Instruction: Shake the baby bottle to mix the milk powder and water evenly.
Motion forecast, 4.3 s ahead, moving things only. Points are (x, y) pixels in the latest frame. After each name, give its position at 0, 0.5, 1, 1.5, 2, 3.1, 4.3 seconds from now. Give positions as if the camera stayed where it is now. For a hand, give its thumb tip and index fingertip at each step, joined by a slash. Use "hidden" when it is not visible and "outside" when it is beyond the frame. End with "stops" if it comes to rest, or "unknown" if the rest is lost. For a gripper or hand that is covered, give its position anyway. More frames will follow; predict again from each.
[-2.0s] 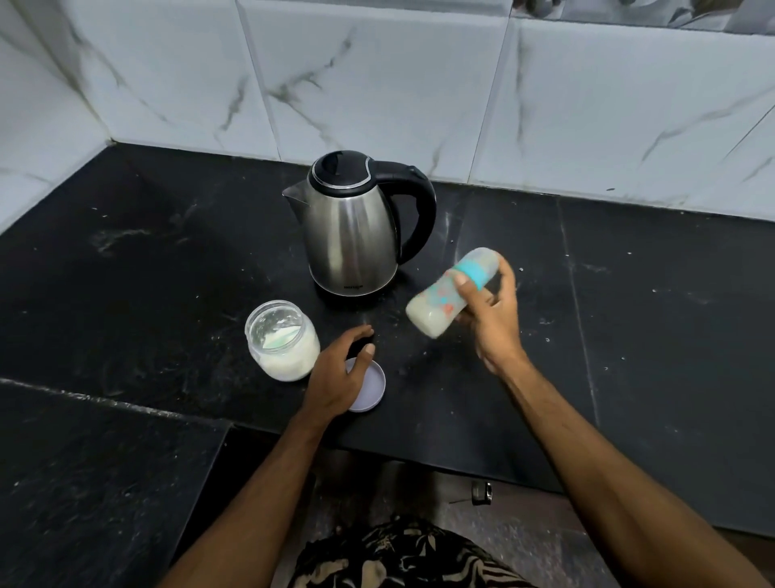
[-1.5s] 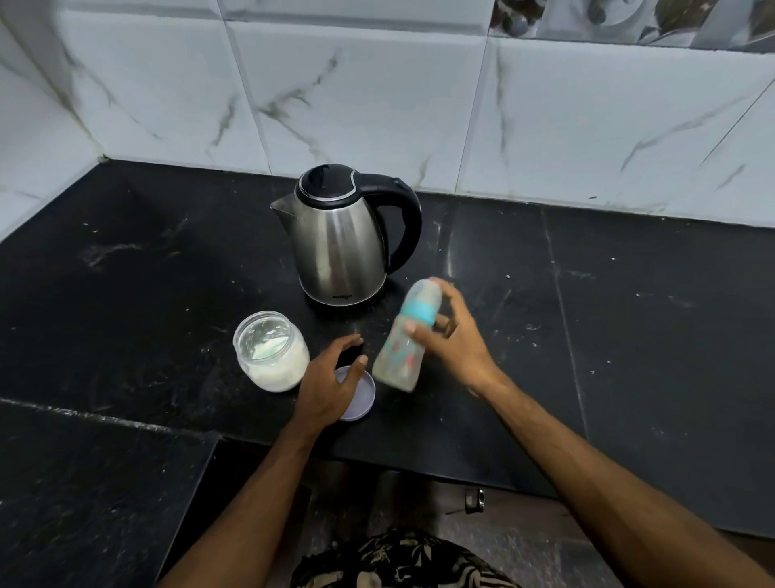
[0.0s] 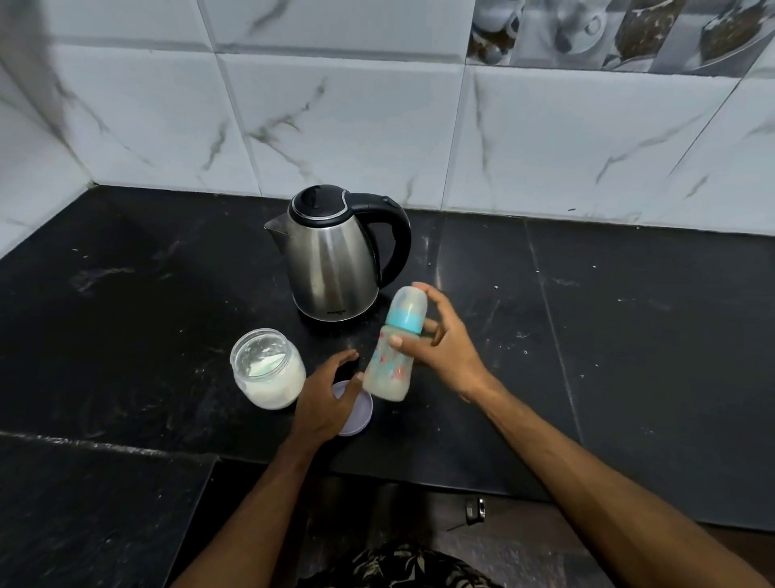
baby bottle with blue collar: (396, 344) (420, 305) (405, 326) (399, 329) (430, 287) (429, 289) (400, 338)
right hand: (391, 341)/(411, 290) (420, 295)/(449, 268) (405, 315)/(428, 278) (395, 325)/(413, 273) (431, 278)/(455, 254) (431, 284)/(453, 256) (400, 331)/(410, 281)

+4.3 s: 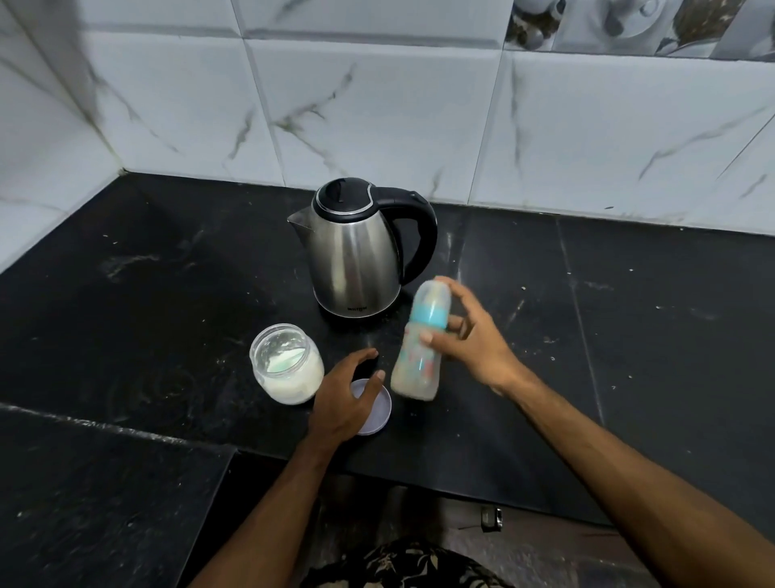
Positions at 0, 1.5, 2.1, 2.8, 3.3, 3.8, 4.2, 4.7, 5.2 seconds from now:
baby bottle with blue collar: (423, 341) (418, 346) (447, 297) (455, 291) (419, 340) (435, 318) (438, 308) (436, 308) (414, 365)
right hand: (423, 334)/(435, 282) (419, 344)/(427, 288) (450, 292)/(472, 258) (455, 286)/(480, 252) (420, 337)/(429, 280) (436, 310)/(457, 265) (440, 300)/(464, 258) (437, 303)/(461, 258) (411, 368)/(414, 306)

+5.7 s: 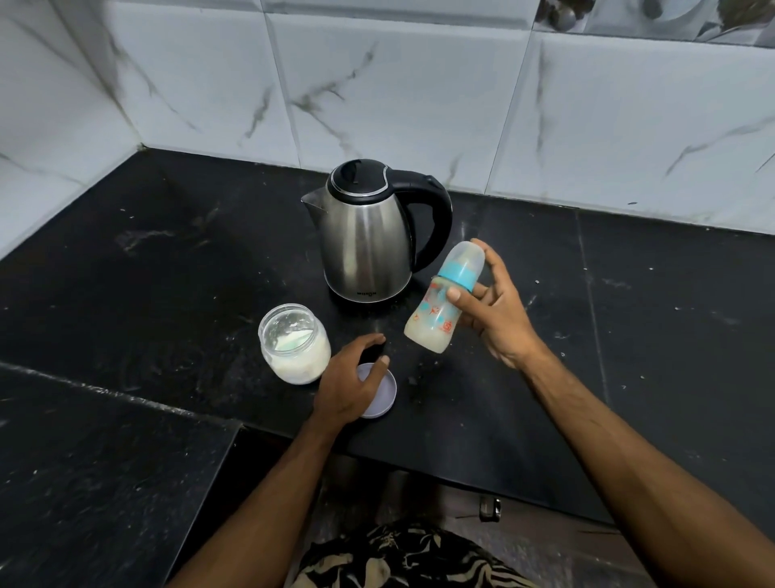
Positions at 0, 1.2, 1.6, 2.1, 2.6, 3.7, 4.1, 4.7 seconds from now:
baby bottle with blue collar: (444, 297) (456, 287) (449, 294) (422, 334) (455, 283) (454, 275) (446, 292) (442, 294)
right hand: (450, 294)/(469, 246) (460, 281)/(485, 247) (450, 291)/(475, 252) (422, 334)/(432, 277) (457, 276)/(484, 245) (457, 271)/(480, 234) (450, 285)/(470, 249) (448, 287)/(470, 245)

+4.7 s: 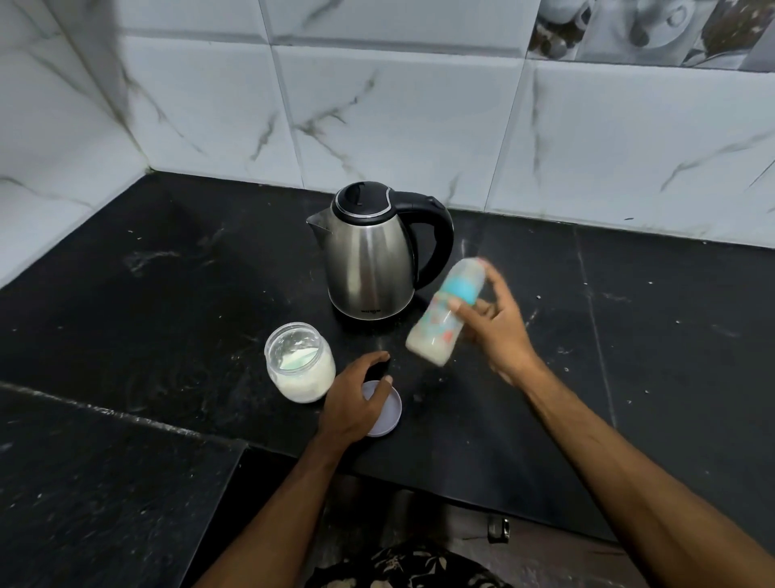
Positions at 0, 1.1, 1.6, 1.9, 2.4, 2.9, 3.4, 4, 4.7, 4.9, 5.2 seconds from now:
baby bottle with blue collar: (446, 312) (446, 302) (425, 336) (447, 314) (430, 343) (453, 289) (445, 315) (438, 313) (426, 335) (429, 330) (442, 307)
right hand: (451, 305)/(471, 263) (450, 293)/(472, 259) (427, 328)/(442, 281) (450, 306)/(471, 271) (431, 339)/(442, 286) (458, 281)/(481, 247) (450, 307)/(467, 270) (444, 303)/(462, 265) (425, 328)/(443, 283) (432, 321)/(450, 278) (444, 299)/(463, 266)

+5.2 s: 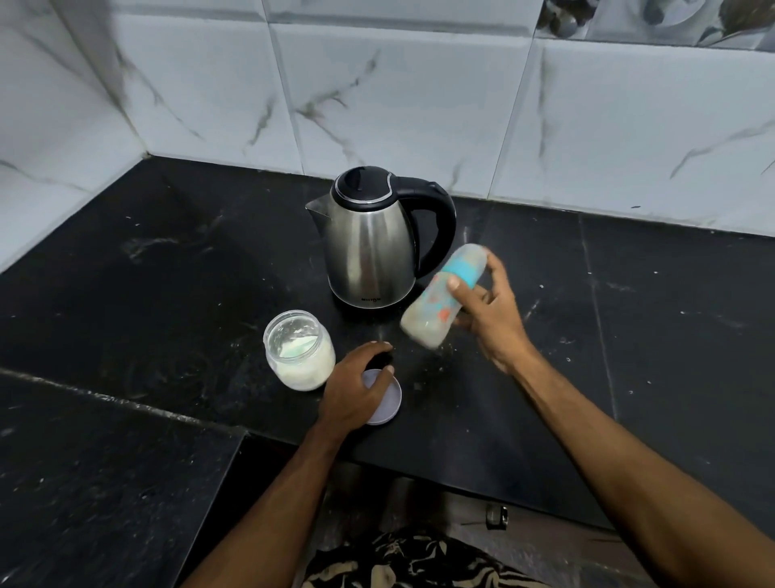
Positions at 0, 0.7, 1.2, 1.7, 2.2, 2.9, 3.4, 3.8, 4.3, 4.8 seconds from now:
baby bottle with blue collar: (443, 296) (455, 285) (418, 348) (431, 316) (452, 296) (448, 296) (454, 296) (442, 312) (419, 351) (438, 307)
right hand: (446, 287)/(466, 254) (458, 274)/(477, 251) (416, 341)/(427, 289) (434, 305)/(454, 266) (455, 288)/(476, 260) (455, 282)/(474, 254) (456, 287)/(480, 263) (448, 302)/(469, 273) (418, 343)/(428, 295) (441, 295)/(461, 262)

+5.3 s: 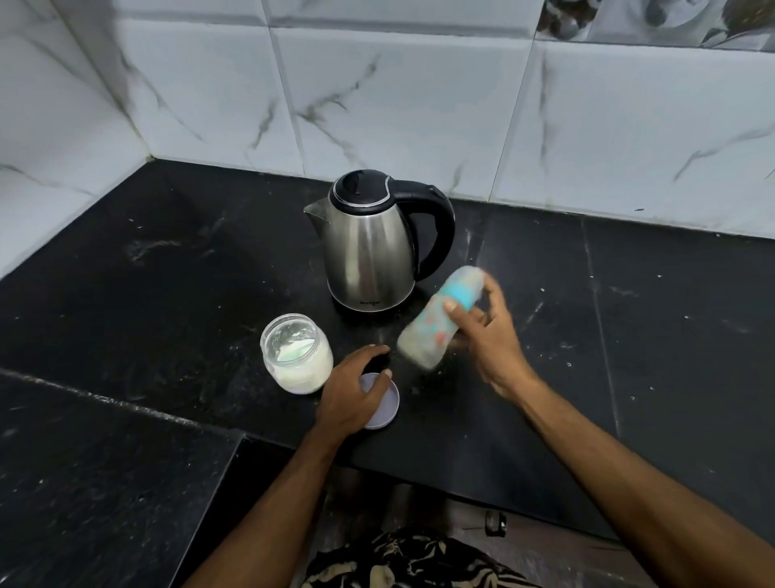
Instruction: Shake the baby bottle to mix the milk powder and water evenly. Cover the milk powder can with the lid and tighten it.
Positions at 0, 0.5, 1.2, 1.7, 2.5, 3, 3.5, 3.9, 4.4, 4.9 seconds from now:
baby bottle with blue collar: (441, 318) (435, 282) (433, 302) stops
round lavender jar lid: (380, 401) (380, 401) (380, 401) (380, 401) (371, 374) (339, 332) (289, 335) stops
left hand: (387, 371)/(386, 351) (386, 372)/(386, 349) (388, 372)/(387, 350) (398, 376)/(388, 343) (369, 365)/(376, 352) (306, 393)/(317, 393) (307, 383)/(270, 324) (316, 378)/(277, 320) stops
right hand: (444, 311)/(463, 276) (422, 288)/(456, 227) (420, 319)/(448, 257) (433, 336)/(464, 298) (363, 395)/(376, 348) (327, 366)/(332, 303) (282, 371)/(271, 303) (276, 373)/(279, 303) (277, 352)/(302, 297) (282, 354)/(300, 297)

